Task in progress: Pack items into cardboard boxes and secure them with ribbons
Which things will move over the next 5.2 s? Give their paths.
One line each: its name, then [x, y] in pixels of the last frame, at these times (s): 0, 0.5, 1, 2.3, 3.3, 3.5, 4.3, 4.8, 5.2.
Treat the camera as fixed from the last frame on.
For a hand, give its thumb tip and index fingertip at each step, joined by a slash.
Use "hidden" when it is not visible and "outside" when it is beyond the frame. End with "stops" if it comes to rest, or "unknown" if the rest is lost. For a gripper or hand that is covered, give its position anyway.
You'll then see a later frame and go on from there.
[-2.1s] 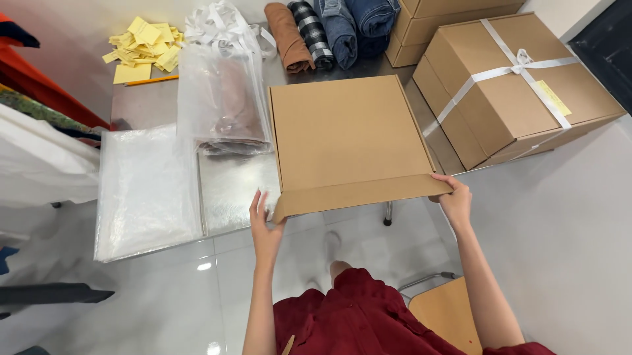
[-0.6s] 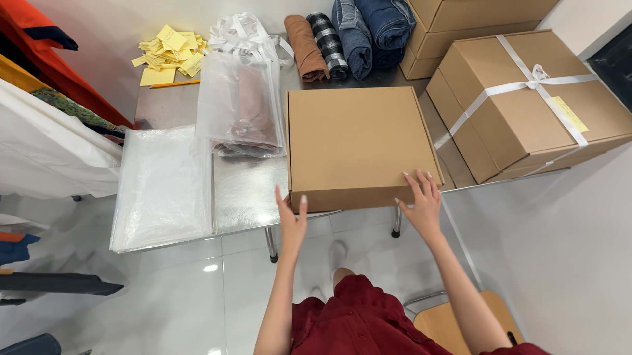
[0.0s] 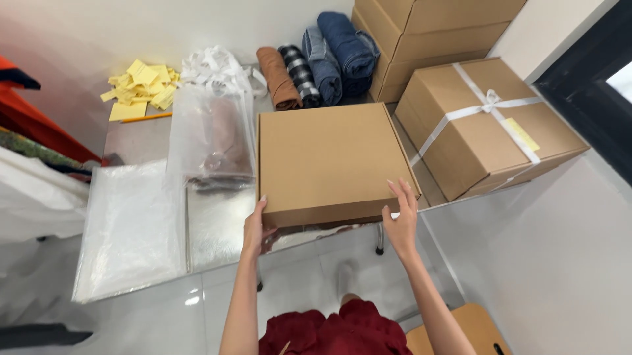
plain flat cardboard box: [334, 163] outside outside [450, 8] stops
clear plastic bag: [212, 135] [212, 135] [212, 135] [212, 135] [212, 135] [212, 135] [215, 144] [245, 131] [295, 146]
rust-brown rolled garment: [227, 138] [227, 138] [227, 138] [227, 138] [227, 138] [227, 138] [227, 144] [246, 145] [271, 153]
left hand: [270, 196]/[268, 211] [268, 66]/[277, 79] outside outside [232, 134]/[237, 136] [214, 147]/[216, 158] [188, 168]/[183, 172] [233, 144]/[234, 135] [293, 158]/[292, 150]
right hand: [387, 208]/[389, 184] [440, 78]/[462, 43] [499, 9]/outside outside [322, 115]/[329, 130] [283, 131]/[295, 146] [233, 149]/[246, 157] [262, 152]/[262, 158] [314, 155]/[314, 154]

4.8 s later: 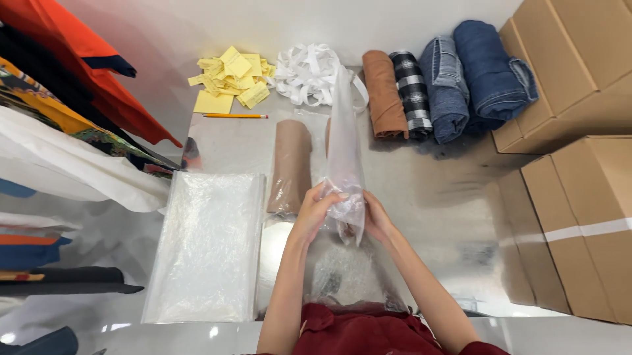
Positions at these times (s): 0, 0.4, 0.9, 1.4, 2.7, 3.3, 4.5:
clear plastic bag: [344, 158] [392, 185] [436, 219] [427, 221] [440, 235] [443, 232] [427, 223]
rust-brown rolled garment: [341, 173] [365, 186] [380, 209] [385, 210] [395, 213] [385, 206] [405, 227]
left hand: [348, 200]/[349, 186] [411, 227]/[406, 210] [436, 259]/[428, 247] [517, 263]/[494, 260] [440, 222]/[436, 219] [388, 198]/[386, 207] [349, 237]/[355, 252]
right hand: [358, 188]/[353, 189] [418, 205]/[417, 201] [535, 235]/[526, 240] [491, 270]/[493, 270] [445, 235]/[431, 223] [404, 208]/[394, 201] [417, 235]/[420, 214]

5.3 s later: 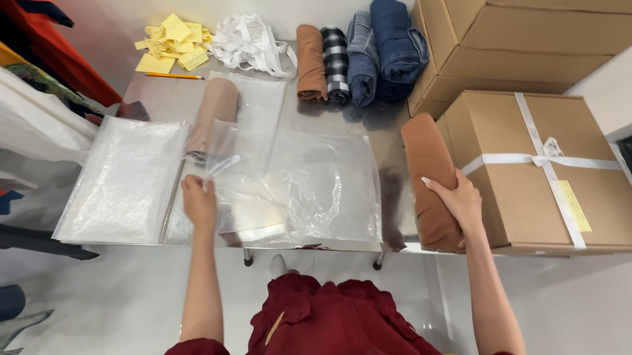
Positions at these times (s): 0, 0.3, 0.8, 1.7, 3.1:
clear plastic bag: [296, 189] [295, 194] [311, 209] stops
rust-brown rolled garment: [433, 182] [367, 141] [298, 84] [296, 45] [284, 55]
left hand: [209, 183]/[200, 183] [254, 159]/[243, 149] [308, 96]/[297, 93] [291, 59]/[291, 65] [272, 64]/[274, 74]
right hand: [422, 183]/[443, 168] [374, 141]/[375, 135] [295, 73]/[307, 77] [310, 76]/[309, 73] [262, 38]/[274, 25]

